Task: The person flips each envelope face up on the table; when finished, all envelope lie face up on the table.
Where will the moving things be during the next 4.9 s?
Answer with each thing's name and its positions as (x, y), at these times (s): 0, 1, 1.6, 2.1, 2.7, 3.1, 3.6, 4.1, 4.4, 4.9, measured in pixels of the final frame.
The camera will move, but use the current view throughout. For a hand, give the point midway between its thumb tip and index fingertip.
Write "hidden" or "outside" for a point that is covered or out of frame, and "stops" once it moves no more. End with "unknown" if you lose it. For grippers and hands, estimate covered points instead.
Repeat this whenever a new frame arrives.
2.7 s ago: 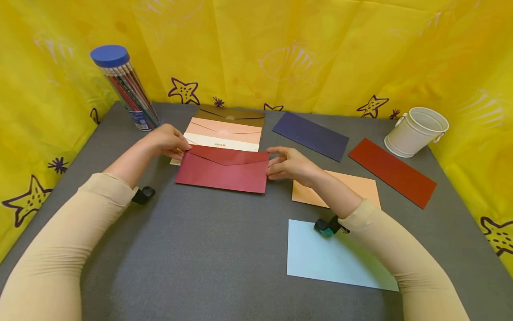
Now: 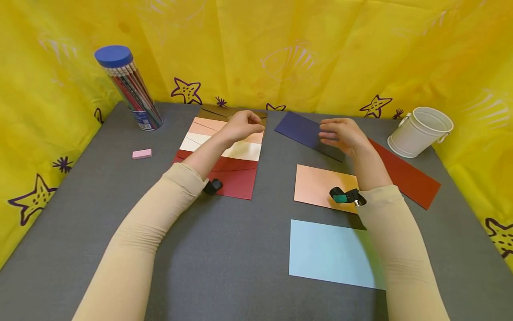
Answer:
navy blue envelope: (311, 136) (313, 136) (313, 133) (315, 122) (317, 117) (315, 118) (313, 121) (313, 121) (311, 124) (306, 126)
left hand: (259, 124) (283, 119) (285, 122) (277, 116) (278, 113) (275, 112) (277, 112) (276, 119) (274, 124) (269, 128)
right hand: (319, 123) (353, 133) (348, 134) (348, 127) (350, 121) (350, 119) (347, 124) (346, 127) (344, 130) (342, 134)

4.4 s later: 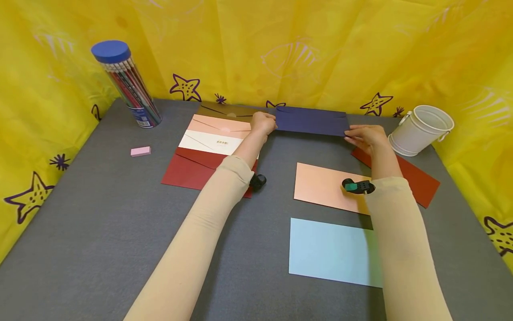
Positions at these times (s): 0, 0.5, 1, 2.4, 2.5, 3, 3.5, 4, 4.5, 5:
peach envelope: (337, 188) (337, 188) (337, 188) (337, 188) (337, 188) (337, 188) (337, 188) (338, 190) (341, 182) (342, 157)
left hand: (274, 122) (269, 126) (274, 121) (293, 154) (294, 155) (294, 155) (295, 162) (296, 163) (299, 164) (295, 153)
right hand: (344, 128) (342, 132) (342, 130) (368, 162) (375, 164) (408, 174) (394, 182) (378, 189) (379, 176) (388, 156)

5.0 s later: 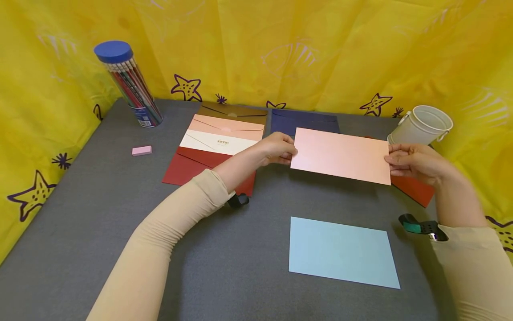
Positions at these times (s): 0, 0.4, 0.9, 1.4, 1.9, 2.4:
peach envelope: (341, 156) (334, 139) (330, 127) (320, 131) (315, 128) (308, 134)
left hand: (295, 152) (287, 136) (283, 122) (278, 124) (273, 127) (273, 137)
right hand: (387, 156) (381, 141) (375, 130) (362, 133) (352, 135) (344, 142)

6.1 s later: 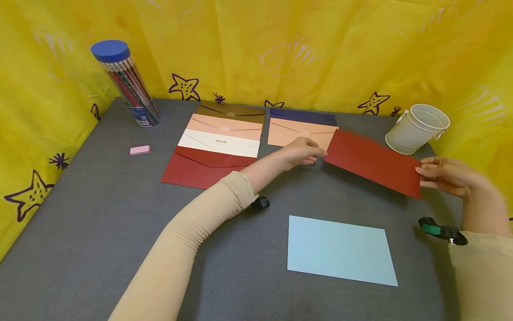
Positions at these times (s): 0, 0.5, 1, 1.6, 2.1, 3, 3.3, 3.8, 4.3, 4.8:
red envelope with round seal: (374, 162) (350, 162) (337, 153) (329, 149) (325, 146) (316, 148) (313, 152) (308, 154) stops
left hand: (321, 151) (312, 149) (301, 143) (290, 139) (283, 139) (276, 141) (272, 144) (267, 146) (267, 147) (263, 149)

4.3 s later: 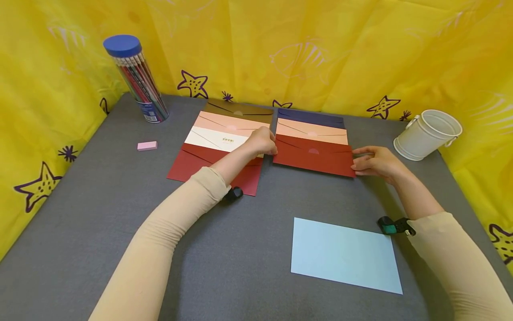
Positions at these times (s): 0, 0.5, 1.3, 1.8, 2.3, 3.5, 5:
light blue envelope: (345, 255) (345, 255) (345, 255) (345, 255) (345, 254) (325, 193) (329, 133)
left hand: (274, 147) (271, 149) (315, 183) (320, 219) (310, 229) (291, 170) (279, 125)
right hand: (351, 159) (351, 160) (344, 168) (342, 202) (342, 221) (358, 193) (376, 139)

